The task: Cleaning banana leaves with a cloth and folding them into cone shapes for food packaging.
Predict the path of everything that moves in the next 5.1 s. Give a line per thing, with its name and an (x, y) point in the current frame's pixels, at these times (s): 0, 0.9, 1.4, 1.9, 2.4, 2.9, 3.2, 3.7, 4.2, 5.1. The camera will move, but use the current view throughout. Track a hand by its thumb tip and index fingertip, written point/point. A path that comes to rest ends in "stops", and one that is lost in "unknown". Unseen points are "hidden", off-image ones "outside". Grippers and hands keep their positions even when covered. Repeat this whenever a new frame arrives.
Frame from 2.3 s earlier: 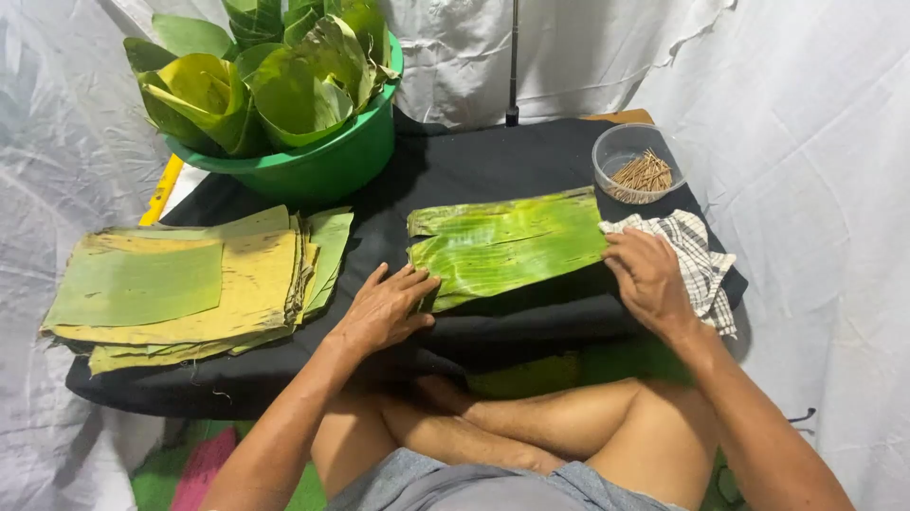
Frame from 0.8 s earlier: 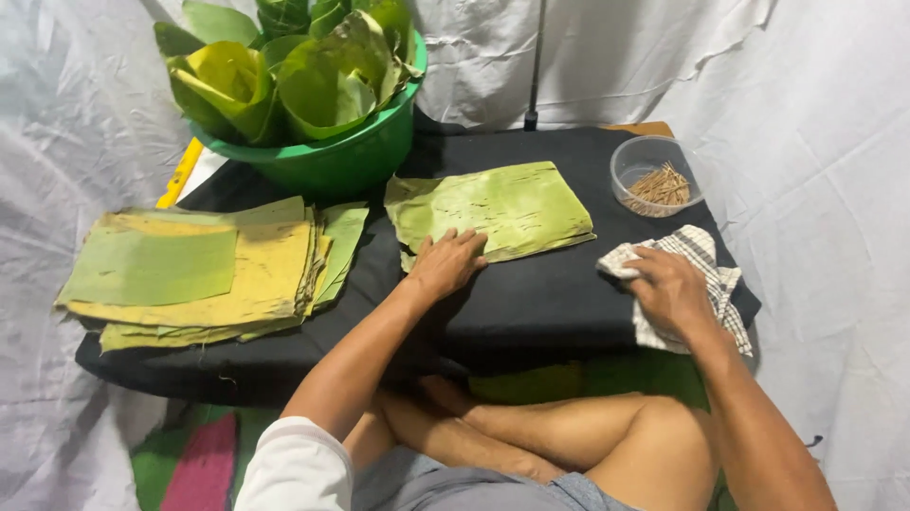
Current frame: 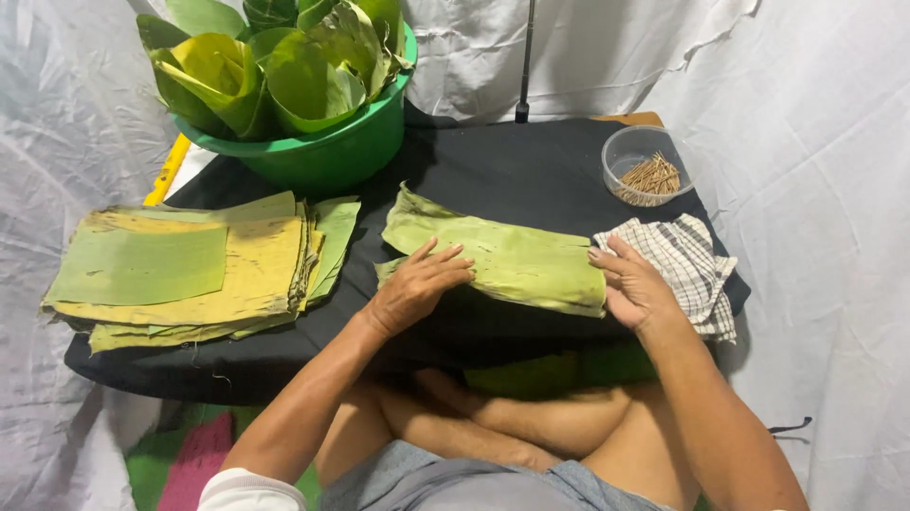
green banana leaf sheet: (498, 261) (490, 259) (500, 261) (490, 263) (491, 259) (509, 259) (494, 262) (492, 268) (509, 303) (526, 226)
left hand: (454, 275)/(472, 271) (465, 273)/(414, 258) (482, 262)/(479, 233) (501, 248)/(498, 228) (488, 231)/(488, 217) (502, 243)/(498, 231) (494, 225)/(496, 216) (474, 232)/(511, 217) (508, 287)/(520, 284) (513, 254)/(496, 223)
right hand: (594, 256)/(615, 241) (563, 289)/(579, 261) (568, 299)/(587, 250) (550, 316)/(560, 254) (556, 296)/(550, 256) (581, 267)/(581, 222) (565, 290)/(540, 259) (557, 275)/(539, 267) (600, 270)/(576, 268) (545, 255)/(536, 238)

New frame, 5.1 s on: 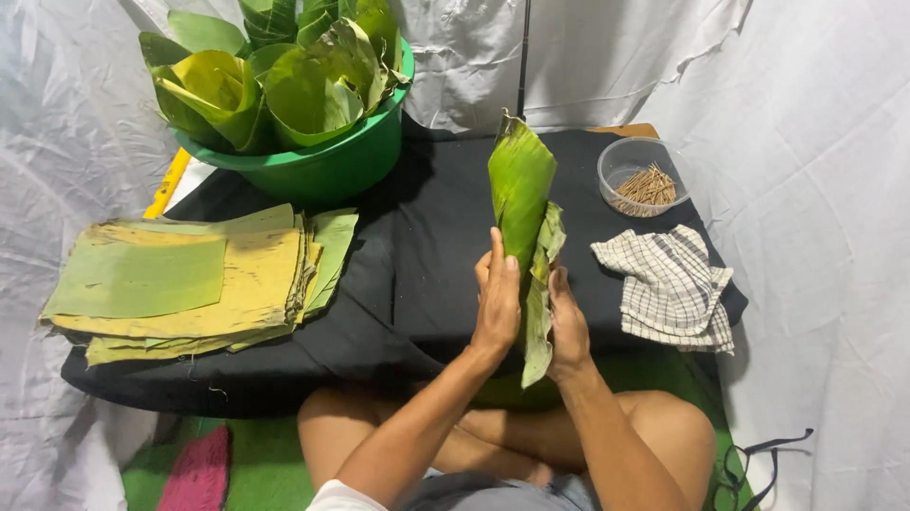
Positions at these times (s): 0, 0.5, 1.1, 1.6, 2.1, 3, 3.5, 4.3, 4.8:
green banana leaf sheet: (525, 234) (542, 233) (505, 271) (500, 288) (481, 281) (476, 270) (471, 231) (509, 277) (513, 293)
left hand: (512, 261)/(495, 231) (501, 251)/(463, 212) (501, 254)/(484, 191) (521, 296)/(506, 270) (498, 270)/(481, 262) (492, 271)/(489, 263) (468, 265)/(468, 256) (473, 316)/(491, 300) (484, 268)/(466, 217)
right hand: (542, 263)/(534, 246) (557, 279)/(549, 257) (538, 280)/(518, 272) (522, 282)/(531, 257) (511, 337)/(507, 286) (532, 302)/(517, 271) (570, 266)/(599, 236) (587, 301)/(621, 269) (601, 267)/(605, 237)

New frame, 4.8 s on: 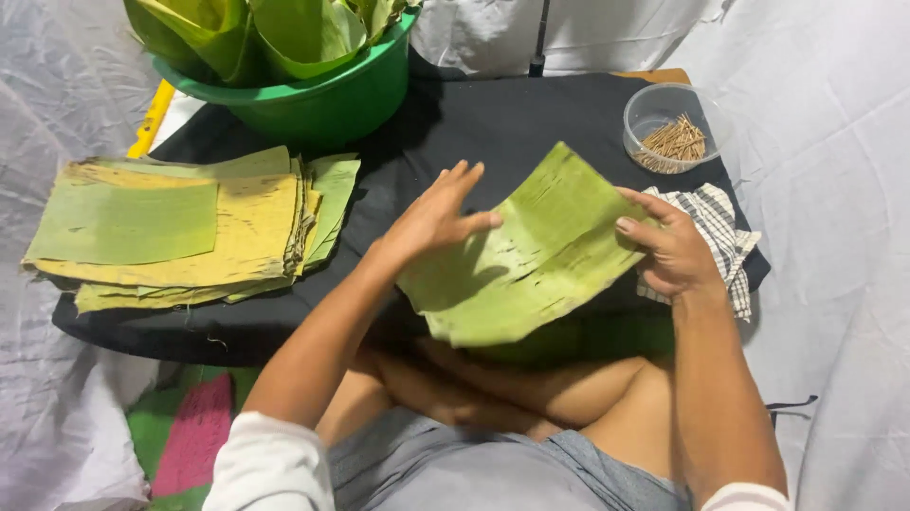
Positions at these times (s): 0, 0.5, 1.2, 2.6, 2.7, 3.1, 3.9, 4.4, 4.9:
green banana leaf sheet: (526, 253) (513, 240) (488, 164) (510, 222) (509, 224) (516, 220) (543, 211) (547, 254) (546, 259)
left hand: (496, 225)/(477, 168) (469, 171)/(459, 158) (402, 198)/(387, 187) (502, 214)/(531, 189) (503, 211)/(526, 193) (512, 193)/(518, 182) (508, 208)/(543, 178) (475, 260)/(531, 233) (467, 262)/(513, 215)
right hand: (622, 226)/(629, 193) (584, 185)/(594, 171) (641, 202)/(581, 211) (597, 229)/(567, 225) (590, 250)/(581, 210) (580, 270)/(567, 270) (597, 203)/(611, 186) (624, 237)/(626, 214) (640, 230)/(639, 235)

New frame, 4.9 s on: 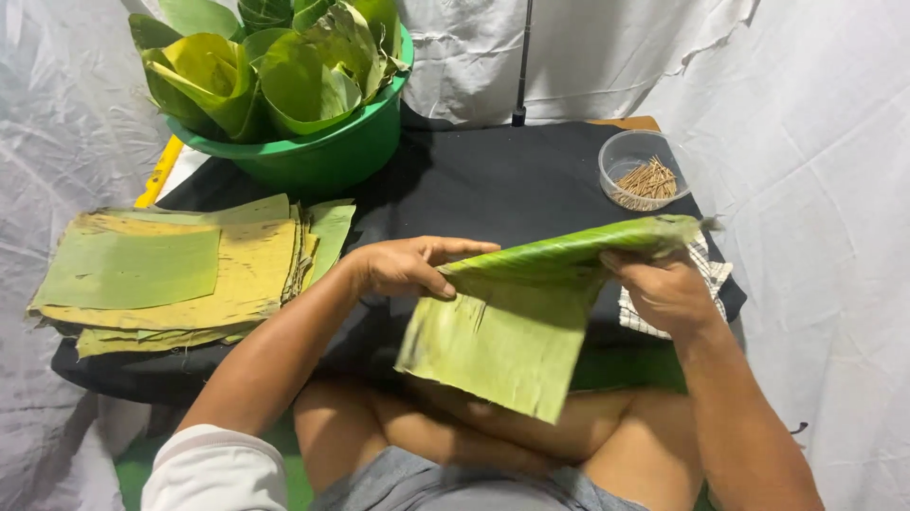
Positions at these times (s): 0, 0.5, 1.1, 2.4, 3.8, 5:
green banana leaf sheet: (526, 291) (559, 298) (539, 278) (502, 249) (507, 251) (472, 263)
left hand: (453, 295)/(495, 251) (426, 291)/(477, 253) (442, 277)/(464, 257) (494, 285)/(459, 230) (492, 254)/(462, 186) (483, 252)/(447, 197)
right hand: (611, 262)/(611, 266) (633, 285)/(642, 262) (568, 300)/(577, 264) (553, 299)/(523, 270) (516, 321)/(539, 281) (514, 297)/(497, 272)

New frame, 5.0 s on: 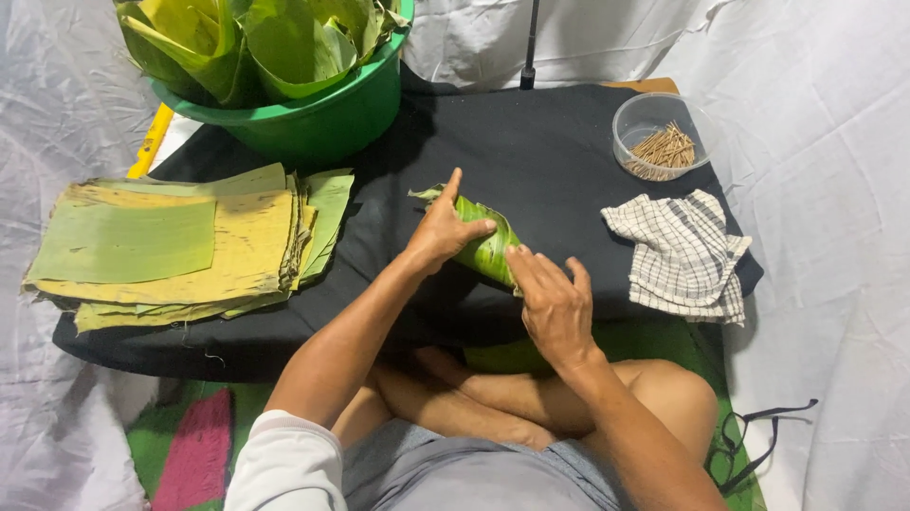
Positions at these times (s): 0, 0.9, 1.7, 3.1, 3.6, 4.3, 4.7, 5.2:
left hand: (494, 227)/(457, 168) (484, 217)/(433, 185) (491, 228)/(438, 195) (474, 246)/(419, 202) (488, 252)/(471, 225) (490, 242)/(480, 236) (477, 231)/(459, 226) (480, 241)/(467, 230)
right hand: (525, 275)/(508, 249) (565, 269)/(567, 237) (539, 272)/(529, 244) (536, 272)/(532, 250) (536, 270)/(530, 251) (537, 268)/(518, 254) (561, 257)/(566, 235) (570, 258)/(568, 239)

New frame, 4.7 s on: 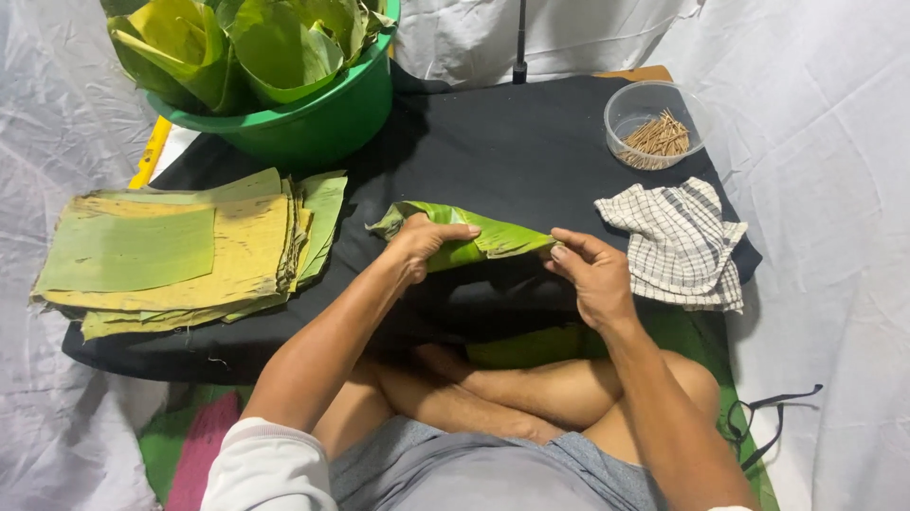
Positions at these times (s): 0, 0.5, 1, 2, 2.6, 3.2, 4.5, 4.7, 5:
green banana leaf sheet: (466, 238) (469, 235) (466, 236) (461, 253) (465, 243) (460, 245) (498, 202) (505, 191) (511, 190)
left hand: (469, 231)/(453, 227) (471, 240)/(459, 230) (465, 243)/(455, 230) (481, 253)/(465, 249) (477, 292)/(461, 259) (518, 256)/(474, 236) (521, 210)/(500, 198) (530, 198)/(508, 189) (533, 200)/(515, 189)
right hand: (553, 252)/(557, 231) (563, 253)/(560, 235) (576, 255)/(567, 235) (522, 267)/(505, 259) (527, 262)/(511, 256) (518, 265)/(503, 259) (655, 167)/(654, 156) (648, 141)/(638, 135) (636, 150)/(615, 153)

